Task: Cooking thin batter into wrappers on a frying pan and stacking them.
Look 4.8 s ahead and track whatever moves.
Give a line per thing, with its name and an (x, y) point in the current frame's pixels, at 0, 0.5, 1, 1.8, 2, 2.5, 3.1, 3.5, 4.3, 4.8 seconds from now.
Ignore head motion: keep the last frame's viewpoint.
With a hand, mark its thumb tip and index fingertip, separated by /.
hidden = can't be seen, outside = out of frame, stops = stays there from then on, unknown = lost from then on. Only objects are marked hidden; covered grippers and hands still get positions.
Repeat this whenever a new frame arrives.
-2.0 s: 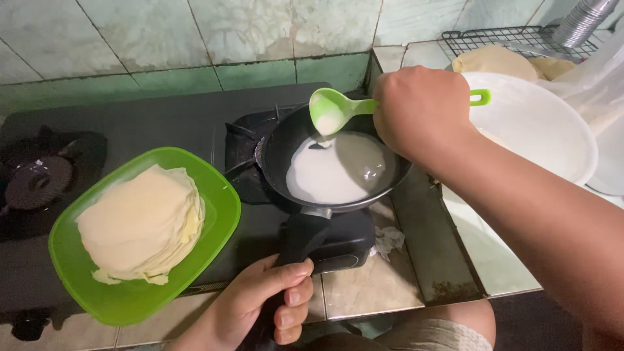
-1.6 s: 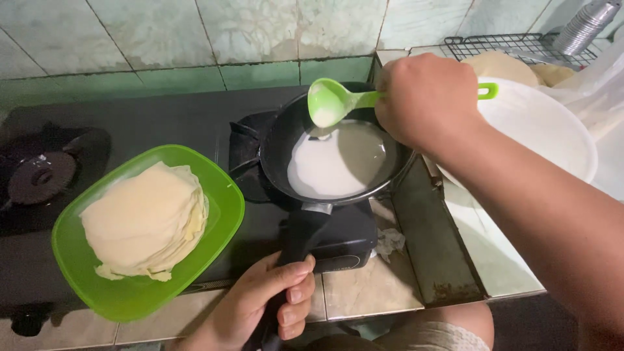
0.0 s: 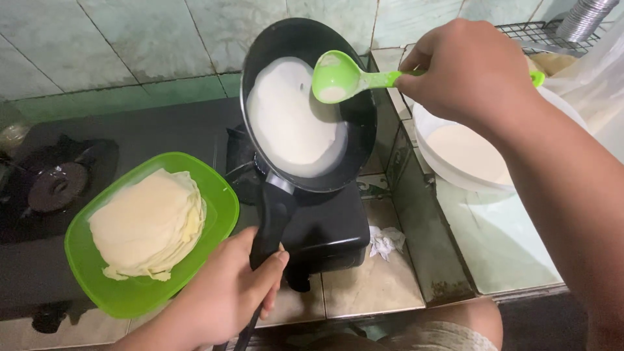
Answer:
black frying pan: (305, 119) (284, 94) (298, 99) (302, 139) (291, 143) (282, 147) stops
green plastic ladle: (380, 79) (391, 67) (376, 48) (420, 63) (514, 77) (538, 144) (522, 151) stops
crumpled white tissue: (386, 242) (386, 242) (386, 242) (386, 242) (386, 242) (386, 242) (386, 242) (381, 243) (381, 227) (381, 220)
left hand: (291, 255)/(277, 264) (306, 229)/(304, 235) (319, 228)/(318, 231) (298, 240)/(304, 240) (290, 235)/(294, 237) (284, 222)/(287, 228) (285, 221)/(297, 222) (260, 234)/(306, 236) (371, 293)/(363, 272) (385, 223)/(384, 214)
right hand: (408, 82)/(414, 73) (419, 71)/(426, 60) (408, 51)/(421, 36) (462, 61)/(472, 56) (563, 79)/(569, 75) (568, 153)/(570, 142) (439, 287)/(431, 266) (385, 253)/(384, 234) (368, 208)/(368, 210) (376, 227)/(378, 226)

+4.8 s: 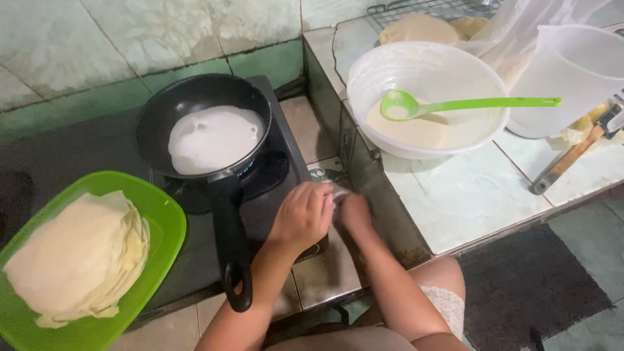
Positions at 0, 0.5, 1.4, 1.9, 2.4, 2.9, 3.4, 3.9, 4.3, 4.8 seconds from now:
green plastic ladle: (445, 105) (445, 105) (445, 105) (445, 105) (445, 105) (445, 105) (445, 105) (445, 105) (453, 99) (474, 54)
crumpled white tissue: (337, 194) (337, 204) (336, 219) (334, 220) (328, 185) (338, 200) (351, 219) stops
left hand: (331, 197)/(328, 188) (332, 207)/(329, 200) (322, 209)/(315, 203) (322, 209)/(316, 201) (334, 205)/(327, 190) (339, 206)/(331, 192) (347, 214)/(338, 195) (390, 193)/(386, 177) (396, 121)/(385, 89) (419, 151)/(387, 96)
right hand: (334, 202)/(335, 200) (325, 189)/(327, 191) (343, 219)/(341, 213) (340, 230)/(335, 220) (332, 197)/(335, 195) (324, 214)/(325, 209) (358, 254)/(345, 231) (571, 151)/(559, 137) (524, 87)/(532, 78) outside

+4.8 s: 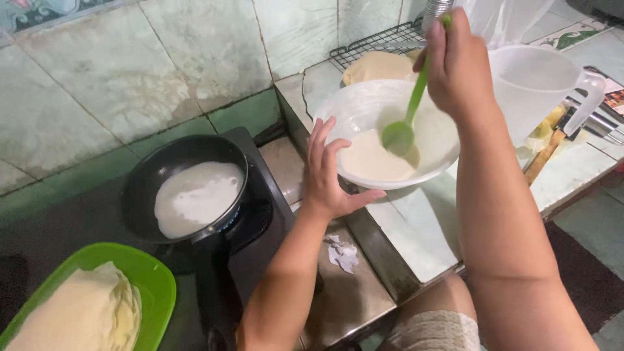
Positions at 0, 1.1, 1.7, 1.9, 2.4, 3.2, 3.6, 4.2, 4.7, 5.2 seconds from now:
green plastic ladle: (415, 99) (410, 86) (418, 90) (418, 94) (400, 100) (401, 93) (407, 92) (407, 92) (407, 106) (407, 110)
white plastic mixing bowl: (388, 134) (391, 131) (380, 124) (371, 119) (342, 109) (349, 112) (357, 119) (362, 122) (368, 124) (371, 123)
left hand: (385, 189)/(346, 144) (384, 181)/(322, 133) (385, 179)/(326, 147) (383, 177)/(322, 148) (372, 163)/(310, 143) (366, 165)/(301, 141) (364, 164)/(306, 146) (364, 167)/(309, 148) (370, 172)/(314, 145) (372, 172)/(319, 140)
right hand: (432, 27)/(432, 34) (493, 32)/(474, 40) (472, 35)/(460, 49) (467, 29)/(461, 43) (440, 48)/(439, 60) (468, 43)/(462, 50) (480, 39)/(472, 45) (475, 40)/(468, 46) (460, 51)/(453, 58) (451, 60)/(444, 65)

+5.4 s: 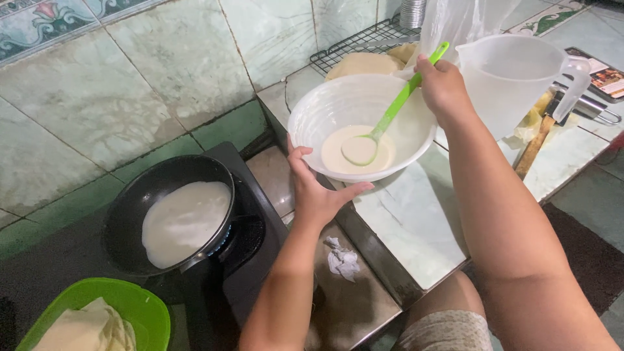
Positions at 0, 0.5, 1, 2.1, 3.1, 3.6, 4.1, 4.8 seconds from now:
green plastic ladle: (394, 108) (398, 106) (398, 106) (364, 109) stops
clear plastic measuring jug: (508, 84) (508, 84) (508, 84) (508, 84) (508, 84) (508, 84) (508, 84) (466, 82)
left hand: (367, 185)/(309, 148) (367, 193)/(318, 145) (332, 167)/(305, 142) (319, 162)/(314, 155) (341, 167)/(297, 138) (357, 176)/(307, 141) (356, 177)/(309, 156) (348, 175)/(300, 147)
right hand: (423, 57)/(416, 71) (429, 54)/(416, 75) (428, 56)/(417, 76) (342, 102)/(345, 105) (406, 75)/(415, 65) (412, 74)/(422, 65) unknown

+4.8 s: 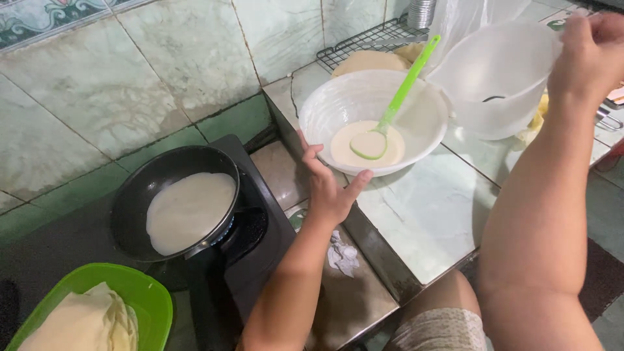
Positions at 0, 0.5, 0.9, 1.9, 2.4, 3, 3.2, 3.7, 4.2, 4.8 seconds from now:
green plastic ladle: (396, 102) (396, 102) (396, 102) (396, 102) (396, 102) (396, 102) (388, 124) (381, 111) (418, 160) (382, 130)
white plastic mixing bowl: (372, 122) (372, 122) (372, 122) (372, 122) (369, 135) (361, 145) (365, 148) (369, 148) stops
clear plastic measuring jug: (499, 80) (480, 73) (470, 72) (492, 84) (498, 87) (483, 97) stops
left hand: (369, 172)/(321, 142) (372, 171)/(323, 143) (371, 170)/(323, 143) (369, 171)/(321, 144) (347, 172)/(311, 153) (309, 186)/(296, 167) (312, 192)/(297, 178) (320, 192)/(305, 179) stops
right hand: (576, 31)/(574, 34) (534, 7)/(534, 18) (523, 11)/(522, 16) unknown

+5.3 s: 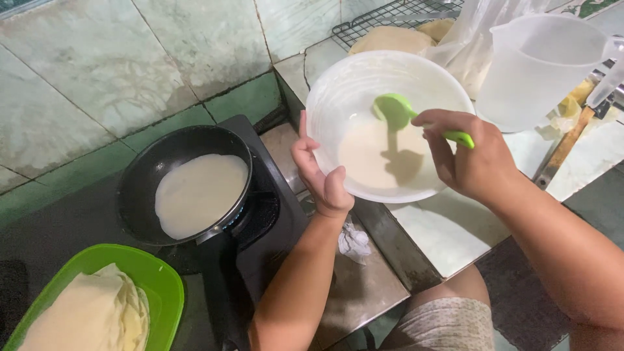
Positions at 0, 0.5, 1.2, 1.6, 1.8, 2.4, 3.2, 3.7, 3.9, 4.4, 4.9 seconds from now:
green plastic ladle: (424, 121) (405, 161) (386, 149) (419, 142) (406, 132) (452, 126) (452, 151) (436, 128) (442, 125) (443, 141) (434, 151)
right hand: (428, 136)/(433, 127) (437, 167)/(443, 158) (395, 173)/(402, 163) (446, 164)/(452, 157) (435, 135)/(450, 127) (487, 125)/(502, 116) (483, 116)/(495, 117) (502, 94)/(516, 93) (511, 104)/(541, 96) (465, 139)/(479, 138) (486, 125)/(506, 125)

